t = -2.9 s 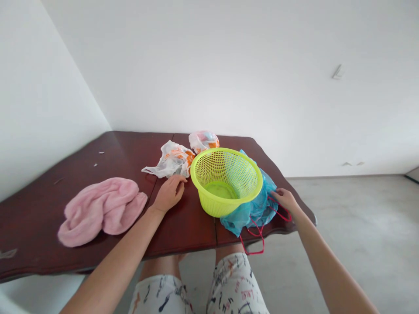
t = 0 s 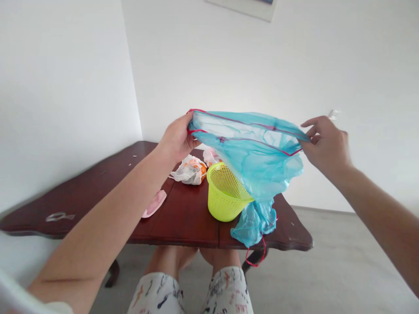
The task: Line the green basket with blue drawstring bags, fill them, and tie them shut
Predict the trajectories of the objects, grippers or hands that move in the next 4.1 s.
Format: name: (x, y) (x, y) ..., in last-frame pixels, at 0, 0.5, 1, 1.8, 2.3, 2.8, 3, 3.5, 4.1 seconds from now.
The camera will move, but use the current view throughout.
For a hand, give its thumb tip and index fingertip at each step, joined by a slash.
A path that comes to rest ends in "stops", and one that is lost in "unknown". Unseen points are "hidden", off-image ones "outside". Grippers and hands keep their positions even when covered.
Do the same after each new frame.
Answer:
blue drawstring bag: (255, 154) (256, 151) (241, 151) (237, 189) (233, 176) (233, 180) (232, 182) (230, 182) (234, 185)
right hand: (296, 140)/(299, 129) (301, 124)/(297, 121) (286, 148)/(278, 151) (263, 188)/(266, 193) (247, 171)/(256, 177) (252, 189)/(254, 185) (253, 190)/(255, 184) (257, 179)/(252, 171) (249, 205)/(254, 202)

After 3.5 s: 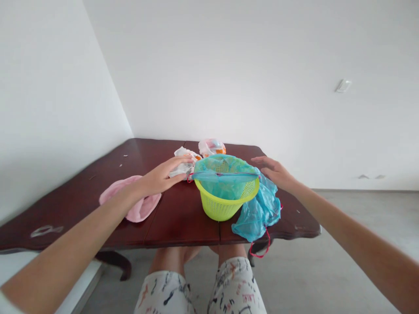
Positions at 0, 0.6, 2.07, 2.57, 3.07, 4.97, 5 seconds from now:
blue drawstring bag: (227, 176) (229, 180) hidden (220, 185) (219, 183) (225, 184) (225, 184)
crumpled orange and white plastic bag: (212, 147) (212, 147) (212, 147) (212, 147) (212, 147) (227, 145) (228, 158)
left hand: (191, 177)/(196, 163) (218, 203)/(219, 198) unknown
right hand: (257, 170)/(250, 162) (248, 202)/(254, 198) unknown

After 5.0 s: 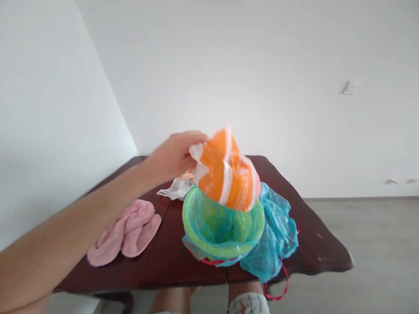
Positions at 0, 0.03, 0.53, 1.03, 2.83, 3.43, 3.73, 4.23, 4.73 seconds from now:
blue drawstring bag: (221, 229) (221, 229) (221, 229) (221, 229) (214, 206) (214, 200) (208, 208) (219, 210) (224, 220)
crumpled orange and white plastic bag: (226, 173) (228, 188) (218, 213) (208, 239) stops
green plastic basket: (223, 225) (223, 225) (223, 225) (223, 225) (214, 216) (215, 209) (212, 223) (217, 219) (223, 226)
left hand: (198, 155)/(209, 154) (204, 167)/(216, 167) unknown

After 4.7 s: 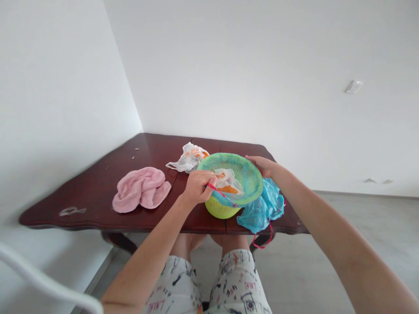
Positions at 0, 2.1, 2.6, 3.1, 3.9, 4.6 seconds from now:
blue drawstring bag: (231, 180) (230, 188) (230, 188) (226, 187) (228, 181) (231, 182)
green plastic basket: (228, 187) (225, 194) (225, 194) (223, 194) (222, 202) (222, 202)
right hand: (241, 159)/(241, 164) (235, 152)/(232, 153) (234, 152)/(231, 151) (231, 158)/(229, 155) (257, 168)/(263, 168) (265, 167)/(268, 168)

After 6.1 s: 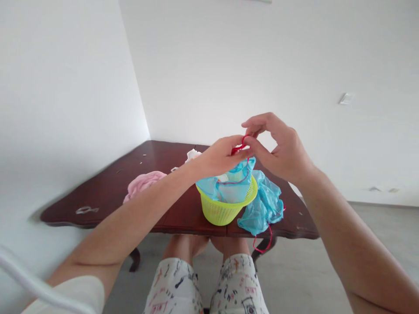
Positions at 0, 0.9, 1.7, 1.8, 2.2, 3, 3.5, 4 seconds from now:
blue drawstring bag: (228, 183) (225, 184) (216, 183) (214, 185) (223, 183) (230, 182) (224, 184) (227, 183)
left hand: (259, 150)/(250, 152) (239, 136)/(233, 149) (227, 137)/(227, 142) (230, 136)/(230, 147) (235, 153)/(240, 152) (240, 212)/(247, 217) (224, 188)/(218, 176) (235, 180)/(232, 168)
right hand: (246, 139)/(244, 128) (238, 144)/(241, 148) (223, 173)/(220, 174) (222, 174)/(218, 176) (241, 145)/(233, 151) (245, 153)/(245, 156) (245, 165)/(236, 155) (227, 186)/(224, 173)

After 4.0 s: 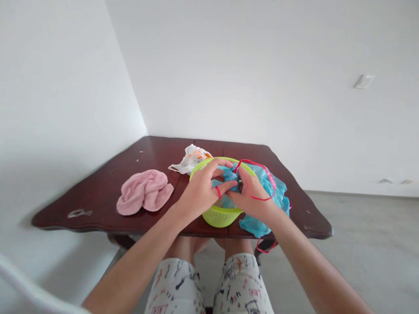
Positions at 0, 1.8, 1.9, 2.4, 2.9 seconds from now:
blue drawstring bag: (228, 183) (241, 154) stops
pink towel: (145, 192) (142, 209) (156, 225) (229, 297) (247, 174)
left hand: (235, 183)/(232, 168) (136, 222)/(134, 205) (142, 241)/(146, 218) outside/(223, 271) (221, 220)/(198, 184)
right hand: (226, 189)/(222, 173) (259, 261)/(285, 238) (217, 289)/(235, 257) (227, 288)/(257, 254) (243, 180)/(256, 161)

